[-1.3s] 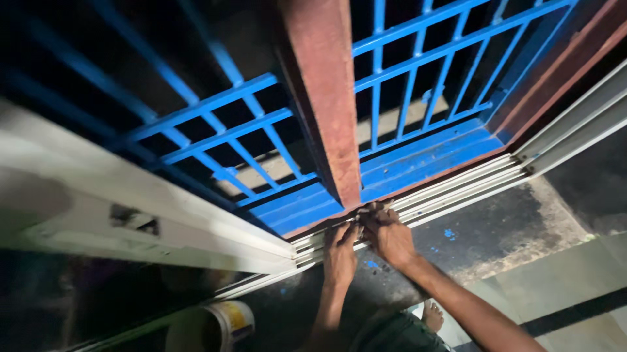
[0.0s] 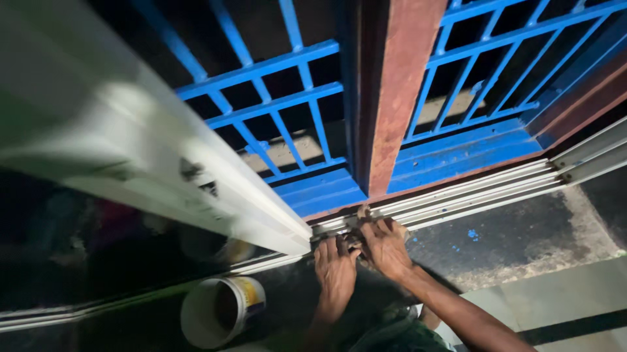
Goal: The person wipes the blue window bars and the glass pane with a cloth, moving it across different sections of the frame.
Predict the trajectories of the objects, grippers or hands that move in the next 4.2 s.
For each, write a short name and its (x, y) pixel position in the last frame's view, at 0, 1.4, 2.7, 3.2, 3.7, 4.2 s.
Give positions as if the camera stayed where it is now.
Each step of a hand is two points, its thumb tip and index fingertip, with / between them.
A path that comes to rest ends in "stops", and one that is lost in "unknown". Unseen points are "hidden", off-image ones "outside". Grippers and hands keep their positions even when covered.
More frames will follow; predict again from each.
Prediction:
brown checked cloth: (362, 240) (479, 215) (479, 231) (423, 208) (405, 216) (405, 216)
left hand: (360, 251)/(341, 236) (431, 231)/(441, 211) (476, 227)/(456, 191) (465, 186)/(459, 172) (462, 181)/(449, 178) (461, 193)/(452, 185)
right hand: (362, 247)/(358, 231) (525, 217)/(523, 199) (495, 210)/(488, 195) (490, 183)/(481, 163) (478, 189)/(468, 177) (478, 197)/(471, 185)

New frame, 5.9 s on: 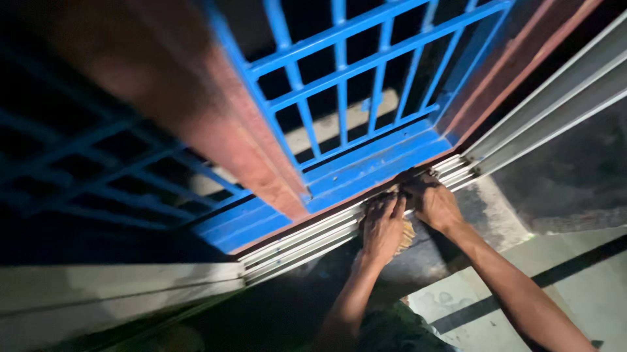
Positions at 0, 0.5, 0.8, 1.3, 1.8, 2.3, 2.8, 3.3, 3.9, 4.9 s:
brown checked cloth: (403, 231) (339, 260) (291, 280) (284, 287) (330, 251) (417, 202) (433, 212) (359, 237) (365, 270) (419, 222)
left hand: (399, 217)/(400, 196) (330, 255)/(332, 236) (284, 281)/(273, 269) (276, 288)/(261, 276) (327, 258)/(312, 239) (414, 225)/(413, 199) (427, 203)/(430, 194) (348, 242)/(352, 227) (347, 258)/(349, 235) (406, 237)/(415, 215)
right hand: (419, 210)/(425, 198) (356, 243)/(340, 219) (293, 269)/(282, 256) (281, 269)/(280, 265) (348, 237)/(352, 238) (442, 192)/(447, 200) (441, 186)/(444, 185) (365, 217)/(365, 208) (402, 237)/(400, 230) (438, 199)/(448, 179)

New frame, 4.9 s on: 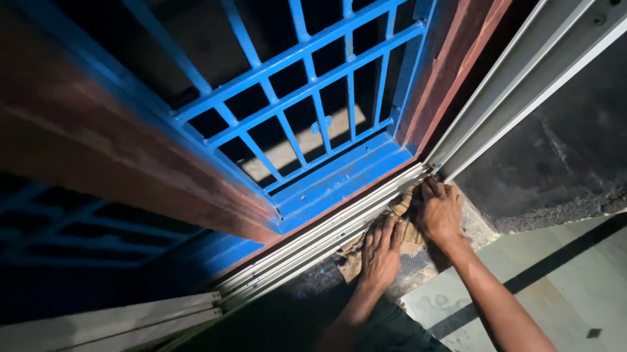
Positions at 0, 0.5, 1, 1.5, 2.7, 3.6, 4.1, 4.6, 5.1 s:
brown checked cloth: (404, 227) (394, 238) (345, 272) (289, 309) (282, 311) (388, 246) (441, 242) (440, 220) (428, 233)
left hand: (394, 244)/(399, 220) (389, 250)/(390, 232) (330, 290)/(332, 270) (268, 330)/(268, 313) (276, 312)/(274, 301) (396, 258)/(384, 236) (436, 251)/(433, 229) (431, 241)/(428, 216) (424, 262)/(413, 230)
right hand: (419, 201)/(425, 181) (392, 229)/(392, 212) (351, 258)/(349, 242) (296, 293)/(297, 282) (287, 296)/(276, 283) (396, 229)/(391, 215) (468, 208)/(458, 196) (439, 231)/(451, 197) (419, 241)/(430, 208)

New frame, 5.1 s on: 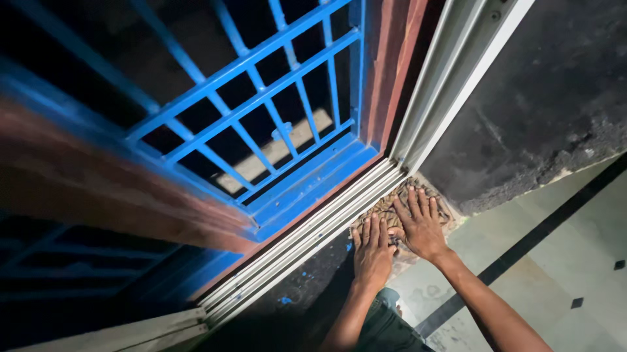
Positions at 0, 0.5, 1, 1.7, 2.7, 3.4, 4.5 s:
brown checked cloth: (397, 221) (344, 265) (309, 284) (412, 212) (311, 282) (258, 315) (354, 264)
left hand: (396, 250)/(382, 220) (342, 292)/(331, 263) (316, 320)/(299, 289) (415, 241)/(401, 211) (306, 321)/(296, 289) outside/(250, 336) (357, 309)/(338, 276)
right hand: (389, 230)/(397, 197) (337, 272)/(348, 236) (310, 306)/(300, 278) (411, 229)/(413, 201) (300, 306)/(306, 276) outside/(251, 328) (349, 292)/(355, 259)

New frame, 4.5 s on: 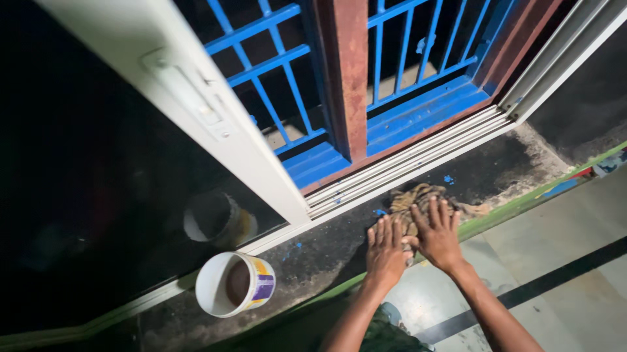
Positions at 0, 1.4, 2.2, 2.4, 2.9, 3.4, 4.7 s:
brown checked cloth: (415, 210) (293, 274) (211, 305) (219, 300) (206, 308) (248, 272) (178, 318)
left hand: (412, 254)/(397, 220) (293, 334)/(279, 293) (188, 318)/(184, 293) (185, 315)/(184, 295) (192, 315)/(183, 291) (232, 276)/(224, 255) (211, 278)/(172, 262)
right hand: (405, 238)/(417, 206) (313, 294)/(304, 270) (258, 315)/(255, 275) (269, 322)/(277, 263) (237, 314)/(221, 281) (265, 285)/(251, 267) (258, 269)/(244, 232)

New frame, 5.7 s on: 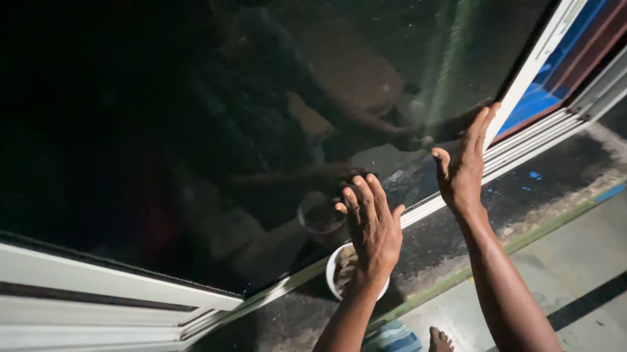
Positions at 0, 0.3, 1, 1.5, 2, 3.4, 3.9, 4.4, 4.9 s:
white-framed sliding glass pane: (265, 132) (283, 120) (358, 86) (405, 73) (420, 66) (520, 103) stops
white-framed sliding glass pane: (88, 305) (88, 305) (88, 305) (88, 305) (88, 305) (88, 305) (88, 305) (265, 117) (309, 102)
left hand: (403, 205)/(371, 179) (419, 200)/(392, 170) (491, 163)/(469, 132) (529, 146)/(519, 109) (529, 140)/(529, 104) (467, 158)/(432, 121) (335, 176)/(270, 173) (320, 172)/(255, 187) (382, 165)/(299, 173)
right hand: (429, 146)/(487, 107) (450, 139)/(509, 103) (525, 105)/(593, 63) (573, 77)/outside (590, 64)/outside (477, 110)/(487, 75) (369, 151)/(366, 109) (326, 167)/(336, 118) (364, 155)/(385, 108)

